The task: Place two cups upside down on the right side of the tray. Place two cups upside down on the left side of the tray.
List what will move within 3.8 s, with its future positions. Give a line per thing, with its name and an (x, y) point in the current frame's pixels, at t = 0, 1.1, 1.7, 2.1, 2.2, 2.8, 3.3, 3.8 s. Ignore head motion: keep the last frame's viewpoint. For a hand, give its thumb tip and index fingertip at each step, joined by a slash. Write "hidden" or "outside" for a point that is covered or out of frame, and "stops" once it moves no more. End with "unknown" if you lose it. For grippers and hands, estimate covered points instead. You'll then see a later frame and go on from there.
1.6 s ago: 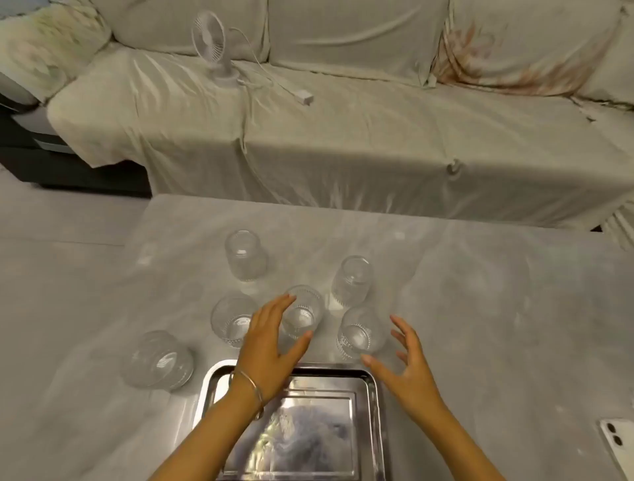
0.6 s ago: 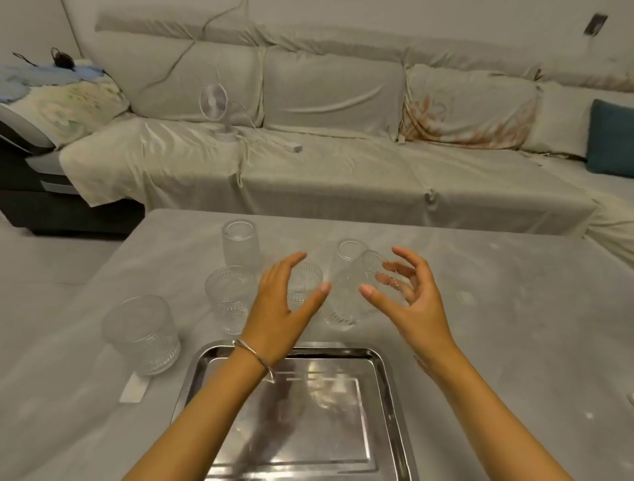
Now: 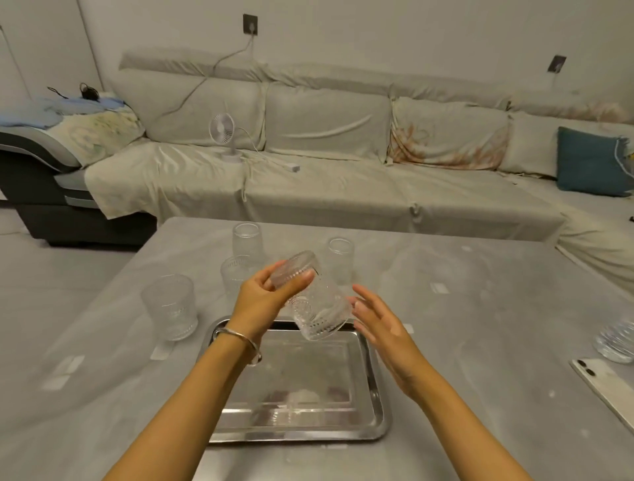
ribbed clear glass cup: (311, 296) (341, 336) stops
ribbed clear glass cup: (297, 278) (297, 278) (297, 278) (297, 278) (297, 278) (299, 269) (310, 235) (293, 294)
left hand: (310, 281)/(298, 259) (357, 342)/(342, 301) (299, 280)/(290, 257) (306, 268)/(284, 240) (307, 269)/(285, 243) (310, 264)/(285, 230) (282, 227)/(275, 215) (280, 286)/(305, 289)
right hand: (353, 307)/(349, 284) (360, 326)/(352, 319) (356, 304)/(353, 296) (329, 300)/(327, 293) (329, 304)/(326, 297) (328, 306)/(327, 302) (325, 253)/(320, 239) (304, 264)/(298, 236)

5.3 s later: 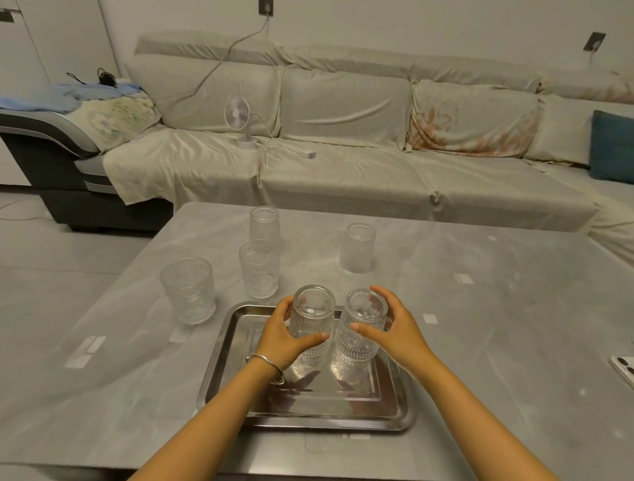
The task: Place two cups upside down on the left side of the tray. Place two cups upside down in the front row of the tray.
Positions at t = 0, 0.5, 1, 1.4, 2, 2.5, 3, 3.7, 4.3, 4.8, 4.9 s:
ribbed clear glass cup: (362, 323) (346, 332) stops
ribbed clear glass cup: (312, 319) (311, 321) (311, 321) (311, 321) (311, 321) (311, 321) (311, 321) (309, 321) (307, 321) (303, 322) (292, 325)
ribbed clear glass cup: (260, 269) (260, 269) (260, 269) (262, 266) (259, 219) (266, 261) (236, 279) (257, 316) (258, 319) (253, 319) (238, 320)
left hand: (328, 337)/(306, 297) (299, 294)/(279, 260) (270, 268)/(250, 237) (276, 270)/(252, 239) (263, 223)/(240, 198) (248, 261)/(263, 262) (255, 290)/(247, 256) (278, 330)/(260, 288) (279, 333)/(262, 293) (271, 323)/(252, 279) (256, 305)/(245, 270)
right hand: (349, 327)/(367, 287) (342, 305)/(359, 266) (295, 292)/(301, 258) (298, 297)/(301, 259) (297, 258)/(308, 238) (292, 238)/(292, 223) (293, 262)/(295, 245) (312, 319)/(320, 286) (311, 320)/(319, 289) (305, 317)/(315, 283) (298, 307)/(306, 277)

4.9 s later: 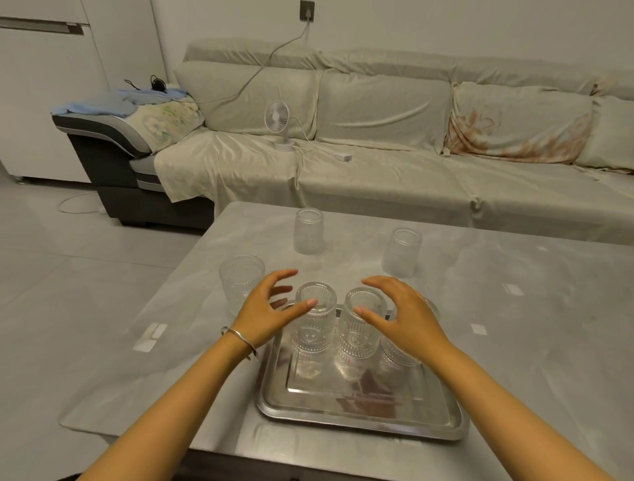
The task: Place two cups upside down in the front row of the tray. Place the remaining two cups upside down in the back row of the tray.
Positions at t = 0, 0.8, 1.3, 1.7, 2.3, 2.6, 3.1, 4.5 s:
ribbed clear glass cup: (243, 283) (245, 284) (289, 256) (320, 278) (310, 350) (309, 362) (310, 364) hidden
left hand: (315, 303)/(301, 269) (262, 281)/(234, 251) (267, 249)/(261, 231) (294, 291)/(298, 269) (299, 365)/(303, 320) (296, 367)/(301, 329) (296, 366)/(302, 334) (302, 221)/(288, 208)
right hand: (355, 308)/(359, 279) (307, 306)/(311, 283) (306, 274)/(307, 253) (343, 289)/(344, 253) (312, 364)/(323, 311) (309, 380)/(319, 325) (308, 382)/(318, 329) (327, 226)/(335, 213)

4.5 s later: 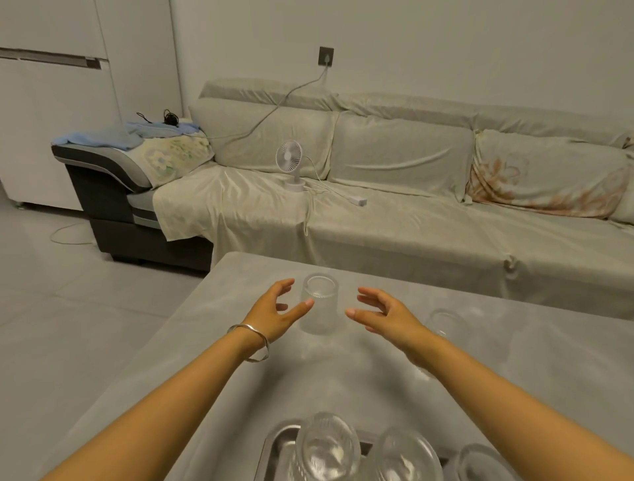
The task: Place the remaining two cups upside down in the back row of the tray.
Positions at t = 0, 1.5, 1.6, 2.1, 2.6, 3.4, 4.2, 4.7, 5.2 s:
ribbed clear glass cup: (319, 303) (417, 406) (426, 441) outside outside outside outside stops
ribbed clear glass cup: (443, 335) (443, 335) (443, 335) (443, 335) (443, 335) (443, 335) (443, 335) (444, 346) (540, 348)
left hand: (311, 300)/(294, 276) (442, 411)/(417, 330) (449, 467)/(423, 368) outside/(351, 453) outside/(343, 455) outside/(347, 445) (434, 319)/(420, 301) (451, 326)/(444, 314) (572, 329)/(557, 294)
right hand: (344, 310)/(354, 287) (441, 475)/(436, 340) outside/(451, 389) outside outside outside (468, 339)/(476, 314) (450, 346)/(449, 319) (571, 369)/(545, 308)

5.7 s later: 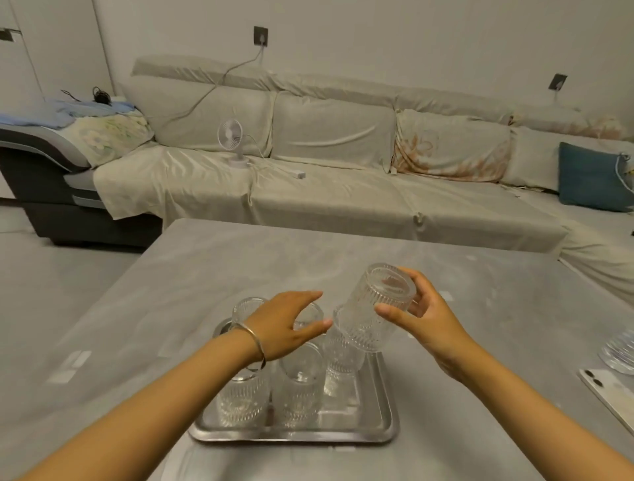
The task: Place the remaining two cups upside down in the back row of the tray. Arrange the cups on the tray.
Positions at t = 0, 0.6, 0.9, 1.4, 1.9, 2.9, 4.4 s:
ribbed clear glass cup: (244, 392) (244, 392) (244, 392) (244, 392) (244, 392) (246, 377) (244, 381)
ribbed clear glass cup: (375, 306) (368, 369) (361, 381) (353, 387) stops
left hand: (330, 323)/(324, 287) (318, 357)/(317, 317) (318, 359)/(317, 317) (319, 358)/(316, 318) (272, 378)/(242, 297) (263, 400)/(230, 310) (262, 394)/(234, 291)
right hand: (379, 313)/(384, 273) (364, 381)/(375, 332) (353, 393)/(367, 340) (342, 399)/(358, 348) (341, 406)/(373, 323) (337, 413)/(372, 320) (342, 401)/(374, 309)

